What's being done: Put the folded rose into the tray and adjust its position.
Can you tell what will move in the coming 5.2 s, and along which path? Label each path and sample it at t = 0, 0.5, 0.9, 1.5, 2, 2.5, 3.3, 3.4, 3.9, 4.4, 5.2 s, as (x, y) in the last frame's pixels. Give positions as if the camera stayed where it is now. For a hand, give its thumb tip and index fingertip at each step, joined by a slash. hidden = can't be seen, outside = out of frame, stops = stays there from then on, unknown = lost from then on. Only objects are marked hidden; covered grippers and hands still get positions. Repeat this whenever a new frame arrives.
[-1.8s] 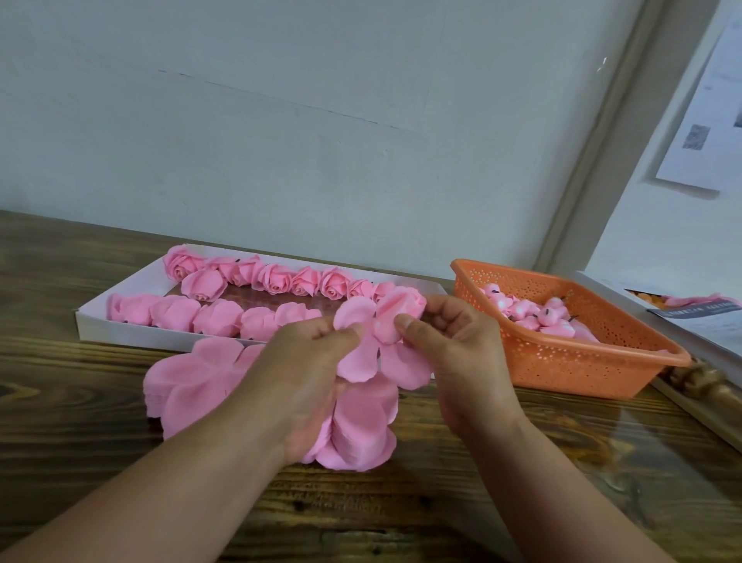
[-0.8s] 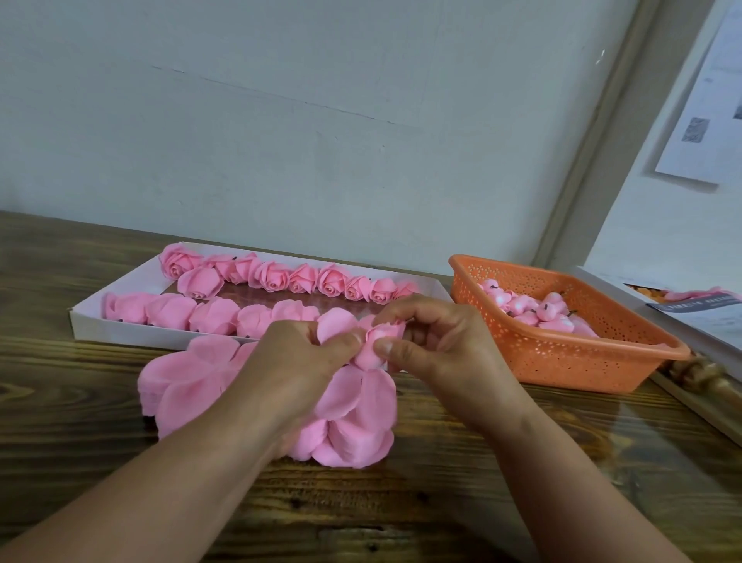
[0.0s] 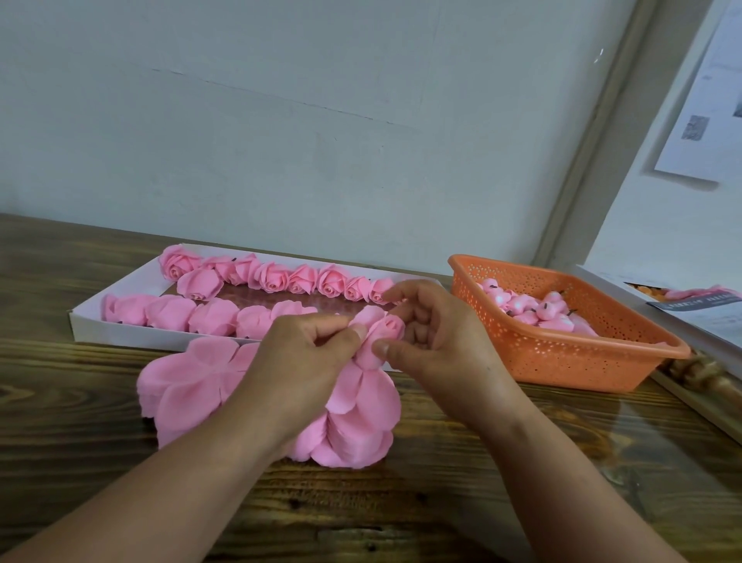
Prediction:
pink foam rose bud: (374, 340) (377, 343) (384, 346) (376, 347) (377, 342) (377, 343) (376, 354) (375, 353) (369, 359) (369, 354) (374, 365)
left hand: (362, 323)/(381, 352) (367, 322)/(377, 352) (373, 348)/(392, 343) (377, 341)/(390, 348) (369, 360)/(373, 355) (360, 346)/(374, 343) (373, 350)/(388, 340) (374, 350)/(382, 340) (373, 348)/(391, 352) (369, 346)/(384, 345) (379, 359)/(393, 361)
right hand: (373, 345)/(375, 300) (378, 350)/(382, 334) (372, 347)/(388, 339) (380, 330)/(387, 339) (396, 322)/(398, 337) (387, 324)/(392, 338) (374, 338)/(367, 331) (375, 336)/(378, 339) (369, 339)/(378, 347) (382, 370)/(366, 353) (372, 360)/(364, 348)

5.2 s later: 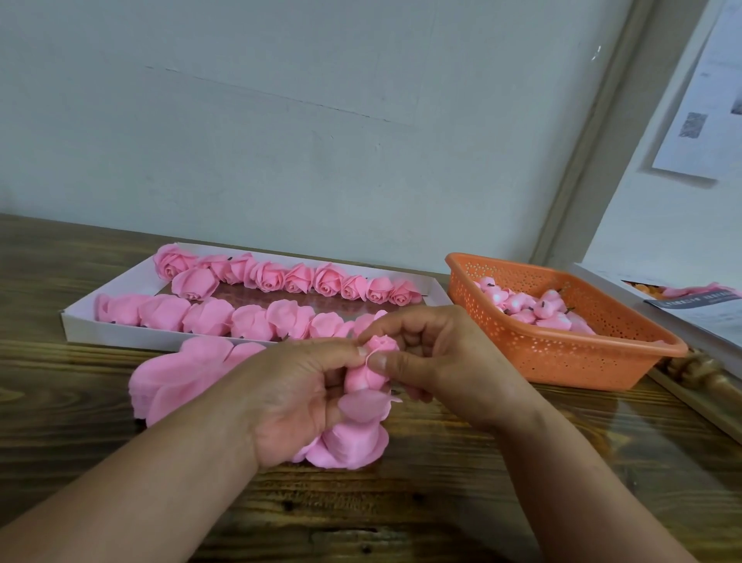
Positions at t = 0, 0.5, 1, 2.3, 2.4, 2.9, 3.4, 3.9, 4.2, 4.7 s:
pink foam rose bud: (369, 364) (372, 358) (372, 357) (401, 349) (396, 350) (380, 355) (372, 360) (370, 357) (380, 348) (378, 346)
left hand: (374, 359)/(389, 360) (374, 354)/(389, 355) (380, 372)/(382, 362) (393, 387)/(406, 361) (396, 388)/(405, 365) (385, 352)/(380, 359) (386, 352)/(365, 354) (358, 328)/(360, 324) (373, 350)/(381, 335) (379, 361)/(386, 346)
right hand: (367, 359)/(359, 348) (380, 368)/(360, 335) (374, 353)/(360, 342) (403, 322)/(403, 330) (397, 325)/(398, 333) (387, 340)/(387, 347) (375, 343)/(375, 353) (377, 346)/(379, 346) (386, 334)/(384, 340) (384, 351)/(379, 339)

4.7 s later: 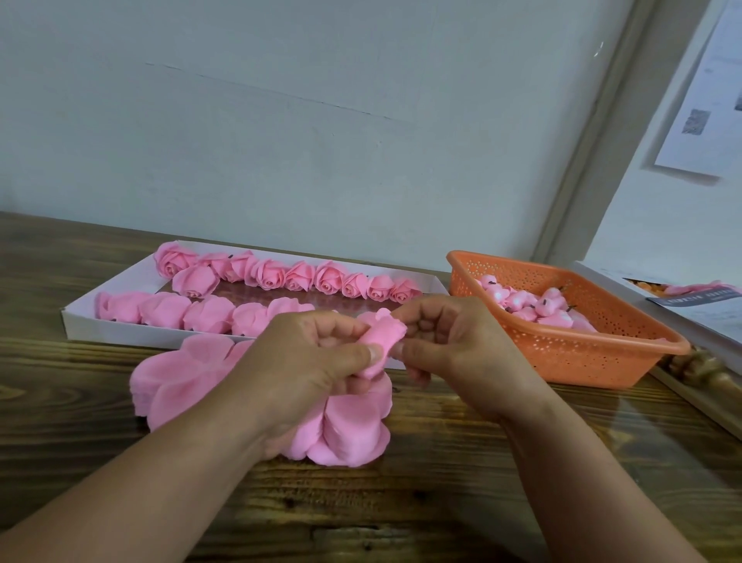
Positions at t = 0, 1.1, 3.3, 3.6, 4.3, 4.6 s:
pink foam rose bud: (379, 344) (383, 351) hidden hidden (342, 336) (340, 326)
left hand: (380, 358)/(387, 344) (398, 373)/(398, 361) unknown
right hand: (386, 348)/(380, 336) (377, 335)/(384, 342) unknown

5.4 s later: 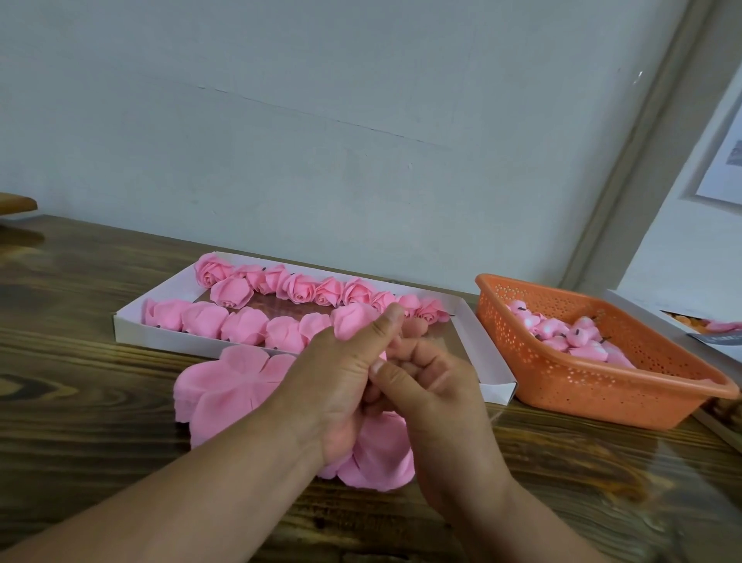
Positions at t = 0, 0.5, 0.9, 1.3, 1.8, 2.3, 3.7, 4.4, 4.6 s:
pink foam rose bud: (378, 361) (408, 350) (430, 392) (428, 402) (480, 347) (476, 349) (472, 350) (459, 350) (460, 349)
pink five-petal foam sheet: hidden hidden hidden hidden (363, 420) (363, 420) (363, 420) (368, 409) (377, 400)
left hand: (413, 311)/(423, 344) (468, 361)/(436, 407) (493, 469)/(508, 418) (474, 492)/(495, 453) (408, 353)/(399, 331) (368, 373)/(378, 376) (376, 404)/(371, 416) (380, 376)/(395, 383) (381, 363)/(400, 374)
right hand: (361, 365)/(359, 364) (445, 339)/(437, 320) (429, 413)/(416, 386) (422, 425)/(409, 403) (487, 331)/(487, 334) (479, 330)/(481, 338) (476, 332)/(478, 338) (463, 332)/(467, 341) (466, 329)/(470, 338)

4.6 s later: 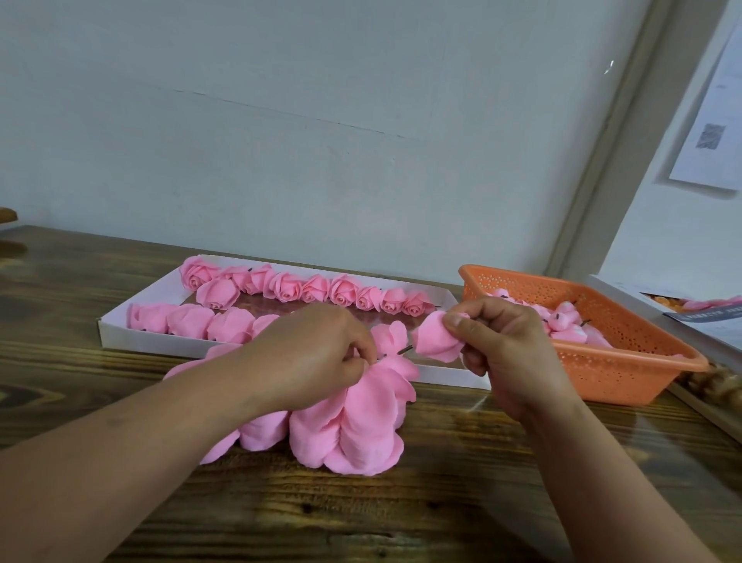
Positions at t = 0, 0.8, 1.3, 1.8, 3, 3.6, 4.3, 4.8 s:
pink foam rose bud: (438, 337) (417, 338) (403, 346) (436, 318) (439, 315) (427, 321) (418, 321) (399, 332)
pink five-petal foam sheet: (359, 389) (361, 385) (370, 400) (348, 365) (379, 363) (371, 350) (361, 352) (358, 348)
left hand: (363, 354)/(382, 364) (355, 353)/(373, 365) (390, 370)/(382, 404) (351, 323)/(380, 322) (352, 321)/(373, 335) (340, 327)/(359, 314) (376, 316)/(378, 315) (312, 259)/(389, 278)
right hand: (444, 317)/(447, 325) (420, 331)/(416, 336) (406, 337)/(411, 343) (441, 309)/(449, 315) (444, 307)/(449, 301) (430, 314)/(431, 317) (434, 314)/(425, 318) (409, 314)/(407, 321)

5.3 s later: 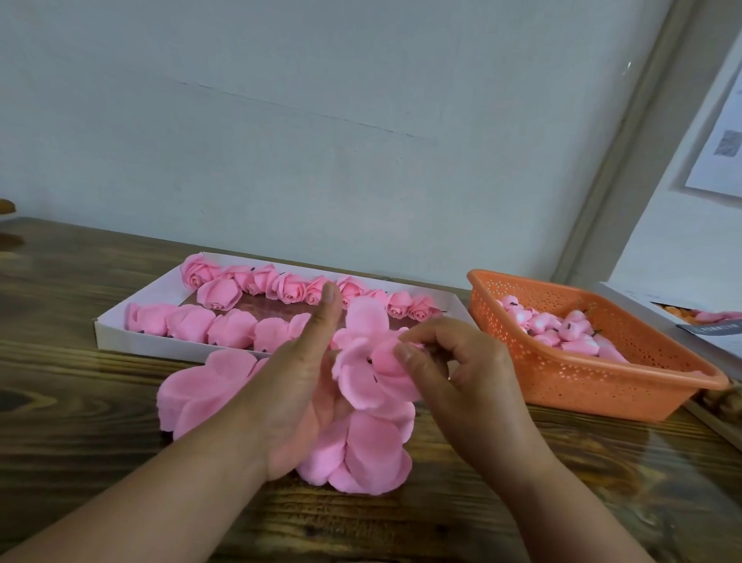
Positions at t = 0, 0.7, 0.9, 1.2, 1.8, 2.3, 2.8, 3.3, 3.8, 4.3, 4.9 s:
pink foam rose bud: (394, 359) (378, 364) (375, 371) (364, 378) (374, 373) (380, 377) (388, 371) (384, 374) (377, 392) (385, 393) (386, 394)
pink five-petal foam sheet: (370, 360) (359, 362) (356, 368) (348, 374) (356, 375) (359, 384) (365, 388) (366, 382) (361, 393) (376, 405) (376, 407)
left hand: (338, 279)/(406, 324) (356, 345)/(367, 347) (362, 351)/(371, 352) (358, 357)/(356, 357) (374, 361)/(365, 362) (375, 366)/(371, 373) (383, 366)/(386, 376) (362, 362)/(380, 370) (357, 355)/(369, 385) (371, 321)/(425, 381) (386, 357)/(403, 394)
right hand: (399, 345)/(393, 349) (404, 371)/(392, 376) (404, 372)/(393, 383) (389, 381)/(376, 389) (390, 382)/(374, 390) (383, 375)/(371, 359) (386, 379)/(385, 339) (392, 364)/(396, 363) (393, 378)/(379, 388) (394, 381)/(383, 372) (384, 380)/(393, 374)

